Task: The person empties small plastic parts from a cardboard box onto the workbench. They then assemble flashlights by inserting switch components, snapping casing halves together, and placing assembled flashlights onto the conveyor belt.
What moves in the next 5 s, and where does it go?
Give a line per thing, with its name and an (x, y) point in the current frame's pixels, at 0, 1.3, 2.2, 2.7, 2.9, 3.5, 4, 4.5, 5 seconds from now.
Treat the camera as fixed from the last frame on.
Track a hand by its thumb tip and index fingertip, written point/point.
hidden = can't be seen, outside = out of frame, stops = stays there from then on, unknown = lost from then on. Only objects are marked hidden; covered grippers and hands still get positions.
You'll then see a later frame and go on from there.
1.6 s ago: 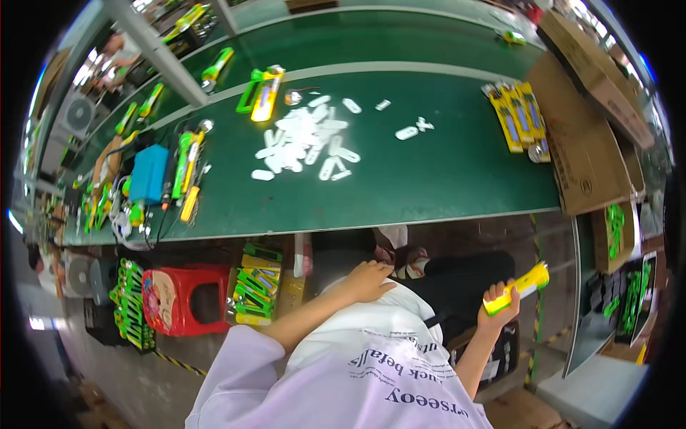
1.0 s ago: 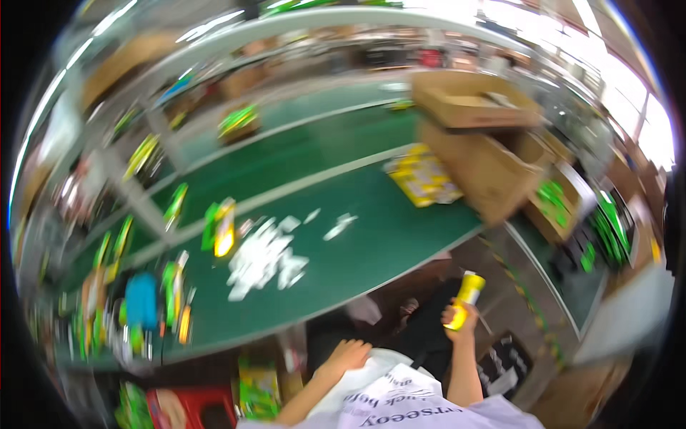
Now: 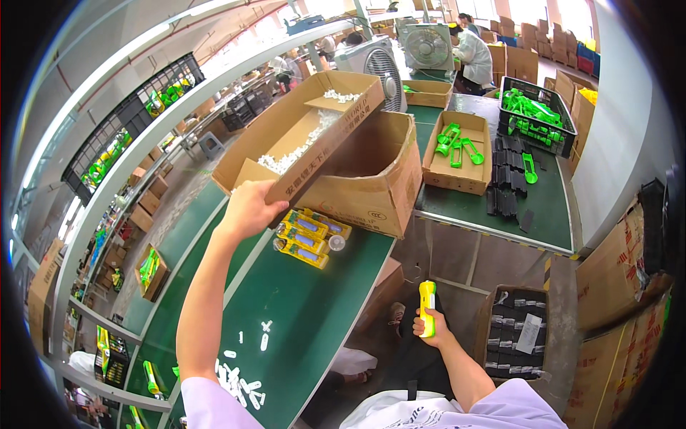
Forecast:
shallow cardboard box: (300, 139) (295, 352) (300, 352) (300, 352) (300, 352) (297, 353) (293, 347) stops
handful of small white plastic parts: hidden (280, 379) (280, 379) (280, 379) (280, 379) (280, 379) (280, 379) (285, 376) (295, 373)
left hand: (285, 205)/(280, 192) outside (269, 377)/(259, 376) (268, 363)/(251, 363) (280, 382)/(264, 369) (322, 391)/(310, 389) (279, 349)/(258, 347) (313, 374)/(281, 359) (314, 366)/(301, 367)

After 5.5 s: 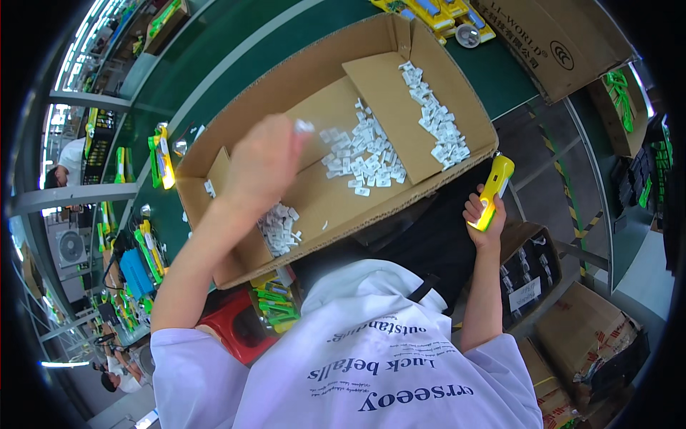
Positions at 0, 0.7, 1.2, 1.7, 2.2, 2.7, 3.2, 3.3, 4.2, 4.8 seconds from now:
handful of small white plastic parts: (292, 133) (258, 75) (250, 82) (246, 85) (246, 85) (246, 85) (246, 85) (246, 85) (246, 85) hidden
handful of small white plastic parts: (424, 99) (424, 99) (424, 99) (424, 99) (438, 113) (447, 126) (447, 126) (446, 123) (240, 71) (243, 88)
left hand: (303, 134)/(285, 137) (269, 71)/(255, 78) (251, 77)/(244, 82) (438, 149)/(414, 64) (450, 138)/(428, 83) (455, 138)/(438, 113) (449, 131)/(435, 117) (449, 129)/(435, 114) (251, 68)/(240, 69) (289, 27)/(274, 35)

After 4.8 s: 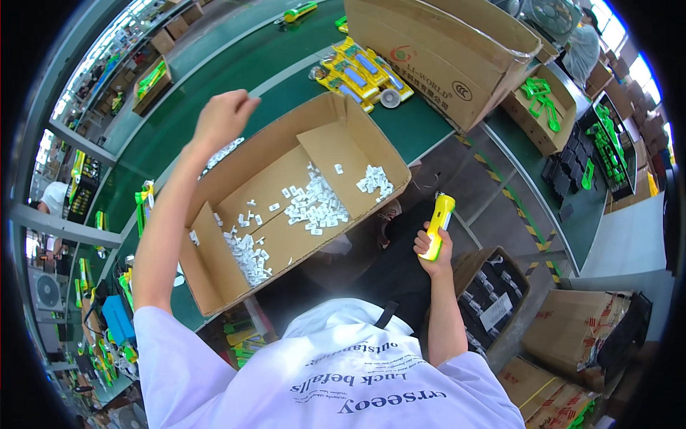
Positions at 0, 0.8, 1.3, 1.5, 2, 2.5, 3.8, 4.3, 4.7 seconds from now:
shallow cardboard box: (289, 202) (289, 202) (289, 202) (289, 202) (289, 202) (289, 202) (289, 202) (273, 154) outside
handful of small white plastic parts: (375, 181) (385, 182) (378, 184) (381, 182) (381, 180) (357, 142) (231, 146) hidden hidden
left hand: (261, 106)/(250, 112) (391, 183)/(378, 164) (392, 181)/(382, 167) (397, 183)/(383, 166) (390, 183)/(382, 175) (371, 142)/(356, 136) (232, 174)/(232, 175) (200, 139)/(197, 144) outside

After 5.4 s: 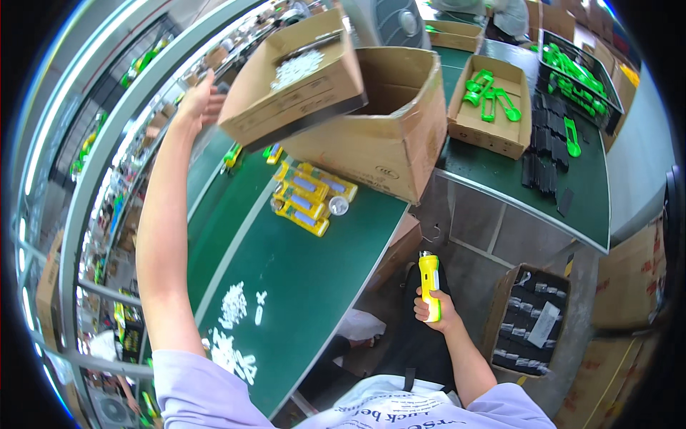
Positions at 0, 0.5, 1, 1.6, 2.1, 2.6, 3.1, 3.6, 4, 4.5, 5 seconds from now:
yellow and green flashlight: (431, 287) (430, 300) (322, 327) (302, 297) (286, 323) (282, 330) stops
small white switch piece: hidden hidden hidden (243, 301) (249, 307) (257, 315) (267, 325) (271, 323) (267, 324) (270, 325) (273, 320)
left hand: (211, 72)/(216, 90) (329, 315)/(331, 316) (272, 312)/(281, 314) (250, 308)/(249, 306) (272, 318)/(273, 318) (273, 327)/(271, 322) (264, 328)/(264, 321) (269, 325)/(267, 321) (266, 326)/(261, 323) (270, 328)/(263, 326) (269, 322)/(272, 317)
right hand: (432, 293)/(421, 294) (432, 308)/(422, 306) (327, 355)/(322, 336) (295, 310)/(298, 296) (288, 336)/(284, 327) (284, 348)/(283, 334) (286, 343)/(283, 335) (287, 335)/(284, 334) (287, 338)/(282, 336) (285, 341)/(283, 338) (278, 345)/(282, 336)

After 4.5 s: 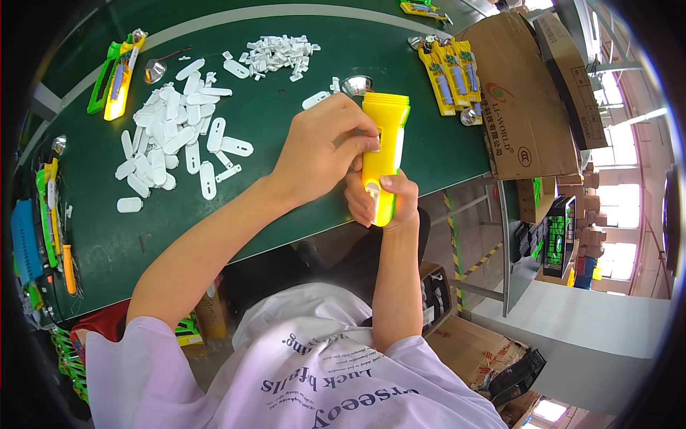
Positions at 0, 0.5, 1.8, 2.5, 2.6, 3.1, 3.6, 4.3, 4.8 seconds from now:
yellow and green flashlight: (382, 158) (372, 154) (349, 161) (352, 161) (353, 158) (355, 157) (352, 154) (341, 102) outside
small white switch piece: (377, 140) (360, 132) hidden hidden hidden hidden hidden hidden hidden
left hand: (362, 141)/(365, 133) (355, 130)/(357, 128) (342, 133)/(354, 134) (344, 123)/(361, 136) (342, 122)/(360, 135) (343, 118)/(364, 133) (343, 116)/(365, 130) (312, 125)/(303, 91) outside/(164, 1)
right hand: (387, 180)/(358, 167) (355, 173)/(348, 162) (337, 158)/(334, 162) (339, 164)/(336, 175) (339, 158)/(336, 170) (341, 162)/(337, 170) (340, 161)/(336, 168) (395, 157)/(423, 114) (387, 135)/(402, 108)

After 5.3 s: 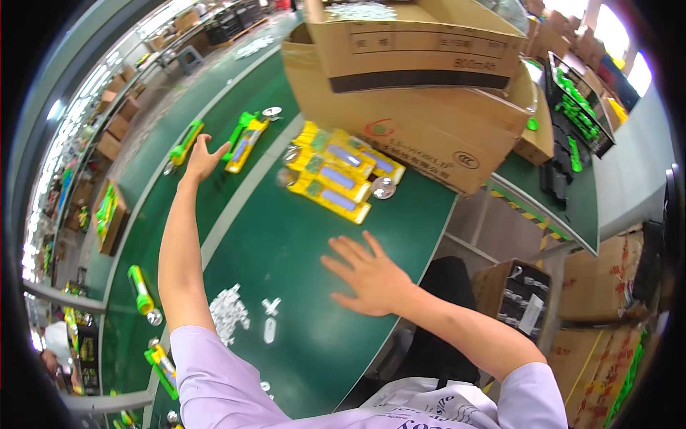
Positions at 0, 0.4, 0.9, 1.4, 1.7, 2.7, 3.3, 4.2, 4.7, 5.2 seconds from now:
yellow casing half with battery: (247, 145) (239, 145) (231, 197) (321, 326) (315, 329) (316, 347) (327, 346) (324, 343) (316, 339) (304, 338)
green casing half: (237, 135) (233, 136) (224, 181) (291, 306) (286, 309) (287, 338) (303, 336) (309, 332) (304, 328) (298, 336)
left hand: (224, 150)/(204, 142) (240, 147)/(227, 144) (231, 191)/(217, 185) (274, 283)/(261, 273) (267, 281)/(266, 267) (287, 308)/(277, 279) (311, 306)/(283, 274) (322, 306)/(291, 276) (309, 294)/(288, 274) (321, 301)/(304, 302)
right hand: (336, 294)/(329, 257) (336, 294)/(328, 255) (334, 291)/(326, 254) (298, 272)/(281, 269) (300, 276)/(286, 265) (311, 275)/(295, 269) (312, 272)/(296, 266) (313, 272)/(295, 263) (311, 274)/(292, 266) (312, 312)/(307, 277)

